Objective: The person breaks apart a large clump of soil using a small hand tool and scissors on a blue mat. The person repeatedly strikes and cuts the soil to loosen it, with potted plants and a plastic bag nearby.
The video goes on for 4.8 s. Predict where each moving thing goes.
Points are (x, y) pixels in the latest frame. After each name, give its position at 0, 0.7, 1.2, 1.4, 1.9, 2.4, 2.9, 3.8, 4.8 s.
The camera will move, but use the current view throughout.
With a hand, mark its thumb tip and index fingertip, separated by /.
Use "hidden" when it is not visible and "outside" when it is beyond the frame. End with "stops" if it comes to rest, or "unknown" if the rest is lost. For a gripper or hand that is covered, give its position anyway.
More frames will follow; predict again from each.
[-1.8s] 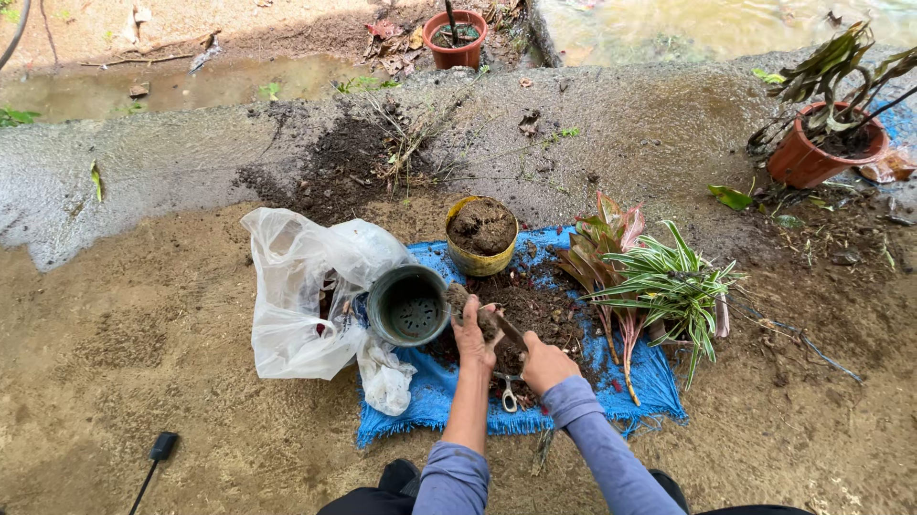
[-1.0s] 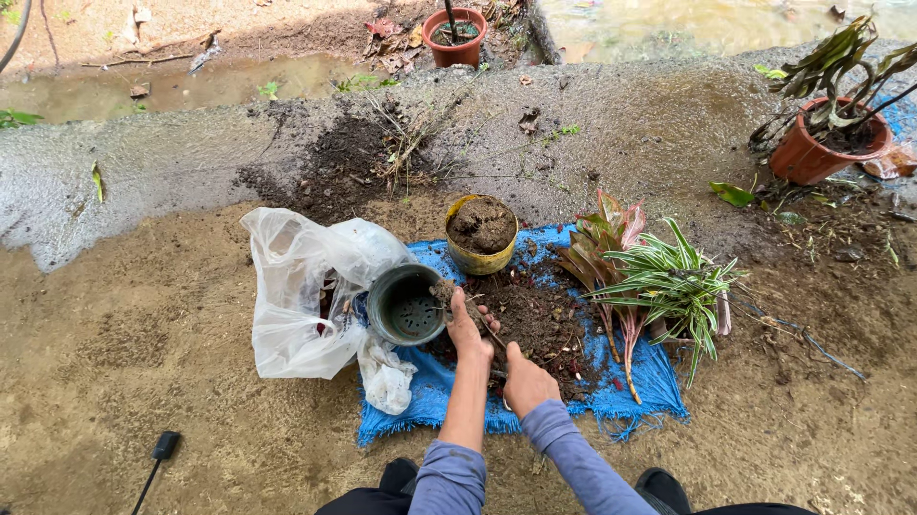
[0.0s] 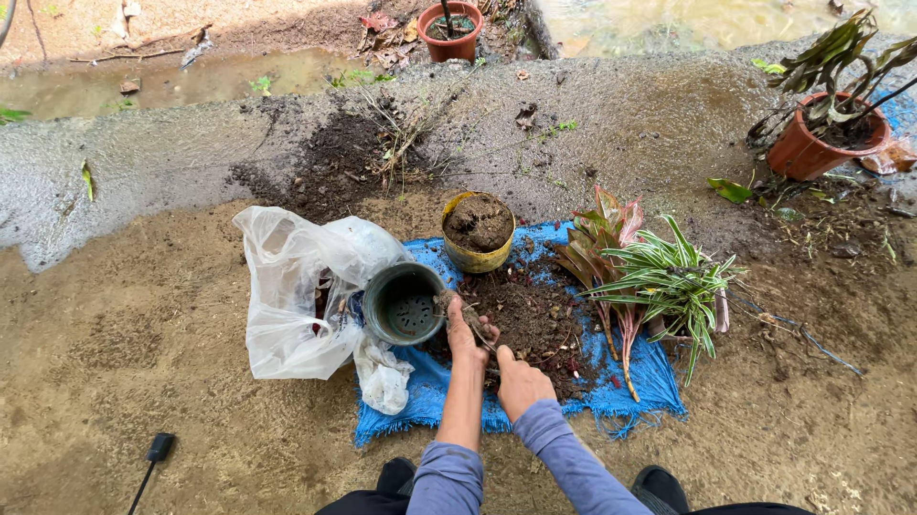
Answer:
large soil clump: (456, 309) (470, 309) (462, 308) (465, 310) (463, 312) (465, 312) (478, 307) (484, 320) (527, 292)
wooden-handled hand tool: (490, 348) (519, 331) (499, 338) (505, 338) (507, 338) (501, 341) (521, 333) (599, 341) (599, 341)
white-handled scissors: (508, 392) (508, 392) (508, 392) (508, 392) (508, 392) (508, 392) (508, 392) (508, 392) (555, 303)
left hand: (454, 297)/(469, 309) (480, 299)/(475, 304) (470, 302)/(474, 311) (479, 303)/(477, 310) (468, 305)/(477, 310) (471, 306)/(486, 317) (491, 308)/(480, 304) (478, 310)/(464, 307) (512, 278)/(527, 276)
right hand: (512, 371)/(510, 363) (530, 348)/(532, 342) (517, 369)/(515, 358) (519, 359)/(520, 354) (518, 357)/(524, 352) (521, 365)/(520, 357) (526, 348)/(528, 346) (532, 387)/(525, 372) (563, 294)/(542, 297)

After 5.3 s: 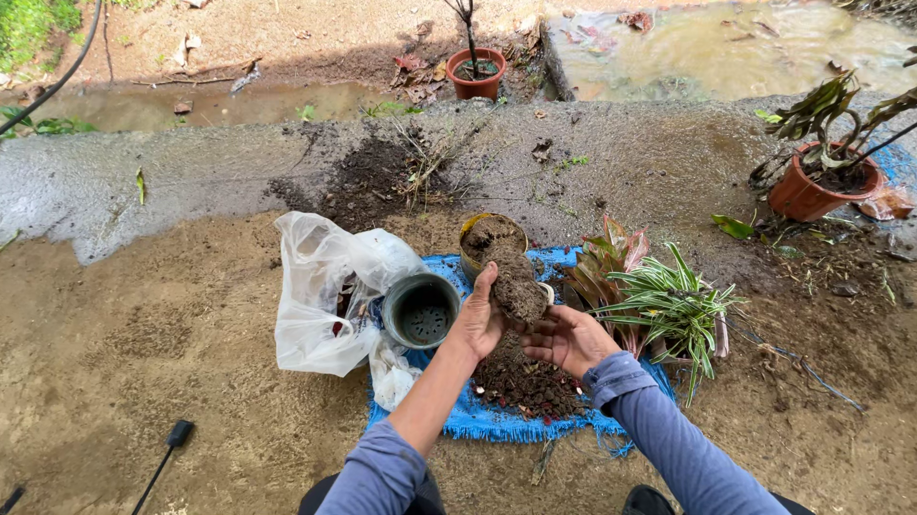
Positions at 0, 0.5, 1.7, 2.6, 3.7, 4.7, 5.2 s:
large soil clump: (517, 289) (515, 292) (488, 292) (488, 305) (486, 302) stops
white-handled scissors: (546, 298) (549, 305) (524, 332) (525, 336) (524, 337) (532, 332) (528, 338)
left hand: (487, 269)/(513, 268) (492, 272)/(517, 273) (473, 276)/(480, 275) (471, 285)/(488, 288) (466, 281)/(479, 287) (473, 287)/(471, 285) (465, 285)/(470, 285)
right hand: (553, 306)/(530, 311) (561, 303)/(540, 315) (520, 347)/(532, 331) (524, 351)/(531, 352) (525, 355)/(538, 342) (530, 354)/(543, 331) (527, 356)/(538, 343)

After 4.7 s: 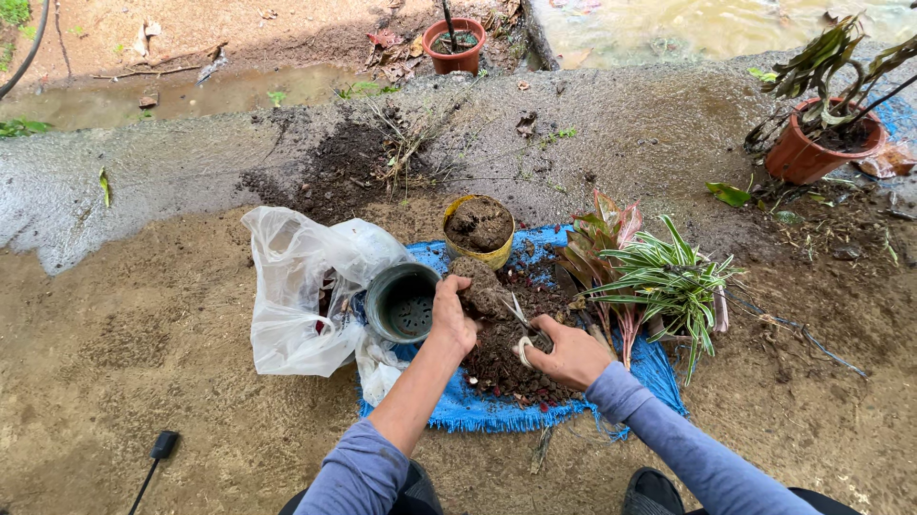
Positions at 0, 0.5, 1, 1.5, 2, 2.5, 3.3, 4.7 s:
right hand: (522, 350)/(536, 325) (520, 352)/(531, 338) (515, 354)/(529, 343) (517, 352)/(530, 337) (518, 337)/(513, 349) (507, 354)/(510, 344) (524, 348)/(527, 332) (521, 361)/(526, 334)

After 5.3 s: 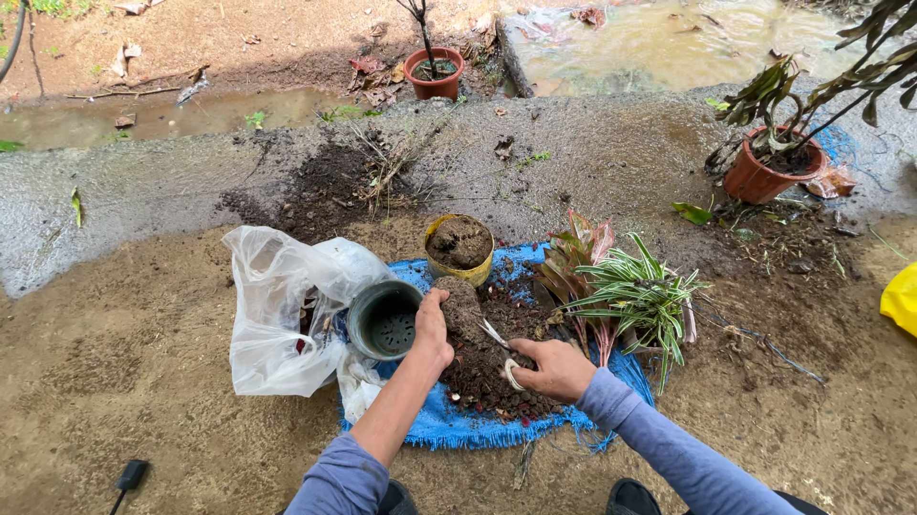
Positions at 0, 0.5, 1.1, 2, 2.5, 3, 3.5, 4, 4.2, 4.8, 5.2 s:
large soil clump: (458, 308) (462, 310) (460, 309) (463, 316) (465, 311) (461, 306) (458, 303) (464, 304) (463, 308) (475, 301) (478, 304)
left hand: (442, 292)/(449, 294) (445, 294)/(451, 294) (445, 296)/(449, 295) (448, 297)/(460, 301) (453, 298)/(451, 295) (445, 291)/(442, 295) (439, 287)/(447, 288) (447, 291)/(455, 291) (447, 293)/(457, 293) (476, 298)/(458, 283) (474, 293)/(464, 284)
right hand: (508, 371)/(513, 343) (517, 362)/(505, 362) (505, 367)/(509, 345) (509, 370)/(512, 352) (511, 372)/(516, 344) (517, 365)/(520, 342) (512, 365)/(506, 360) (508, 366)/(515, 341) (512, 360)/(507, 349) (512, 353)/(526, 336) (509, 356)/(521, 334)

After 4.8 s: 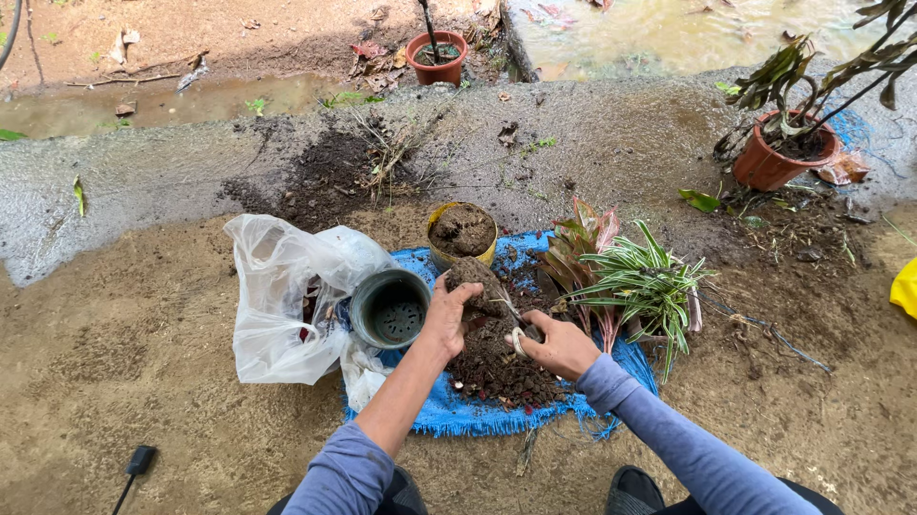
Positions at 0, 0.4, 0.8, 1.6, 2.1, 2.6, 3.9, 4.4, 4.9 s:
large soil clump: (477, 289) (480, 292) (481, 304) (473, 315) (473, 320) (469, 313) (476, 317) stops
white-handled scissors: (516, 323) (515, 324) (518, 335) (509, 339) stops
left hand: (478, 286)/(460, 271) (476, 280)/(466, 272) (476, 287)/(465, 284) (465, 290)/(468, 291) (464, 297)/(457, 298) (461, 290)/(452, 287) (464, 292)/(447, 291) stops
right hand: (514, 341)/(528, 324) (511, 344)/(523, 322) (514, 355)/(521, 342) (512, 361)/(519, 336) (506, 362)/(511, 340) (498, 362)/(511, 344) (503, 358)/(514, 350) (506, 353)/(513, 355) (503, 355)/(511, 362)

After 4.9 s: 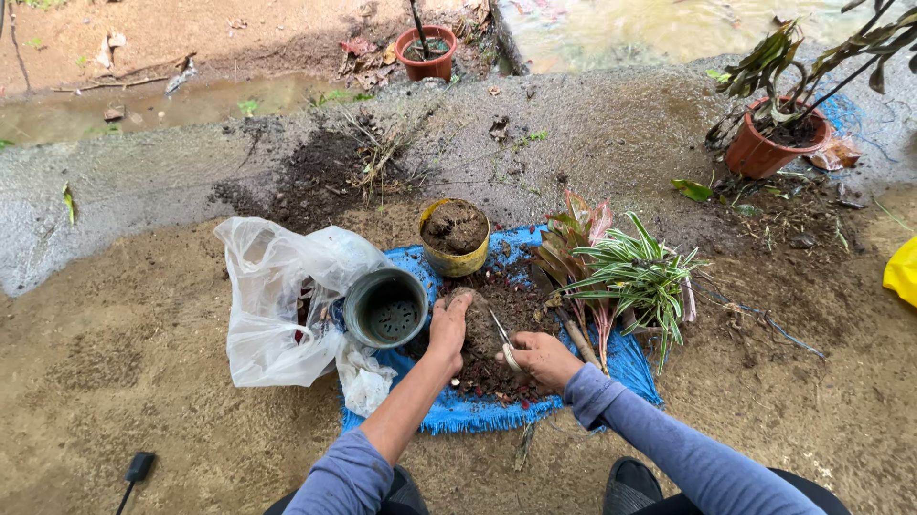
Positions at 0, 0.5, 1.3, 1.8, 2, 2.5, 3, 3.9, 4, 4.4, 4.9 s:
large soil clump: (477, 320) (474, 321) (471, 324) (464, 327) (463, 328) (456, 328) (468, 334) stops
left hand: (467, 295)/(445, 297) (463, 292)/(469, 298) (460, 297)/(462, 299) (454, 296)/(465, 304) (455, 297)/(464, 301) (456, 298)/(464, 304) (462, 298)/(466, 302) stops
right hand: (498, 355)/(507, 362) (498, 346)/(504, 355) (490, 343)/(500, 354) (498, 354)/(500, 354) (494, 357)/(510, 351) (498, 358)/(507, 362) (507, 364)/(517, 343) (509, 359)/(520, 338) (505, 360)/(518, 342) (504, 351)/(513, 348) (504, 360)/(520, 344)

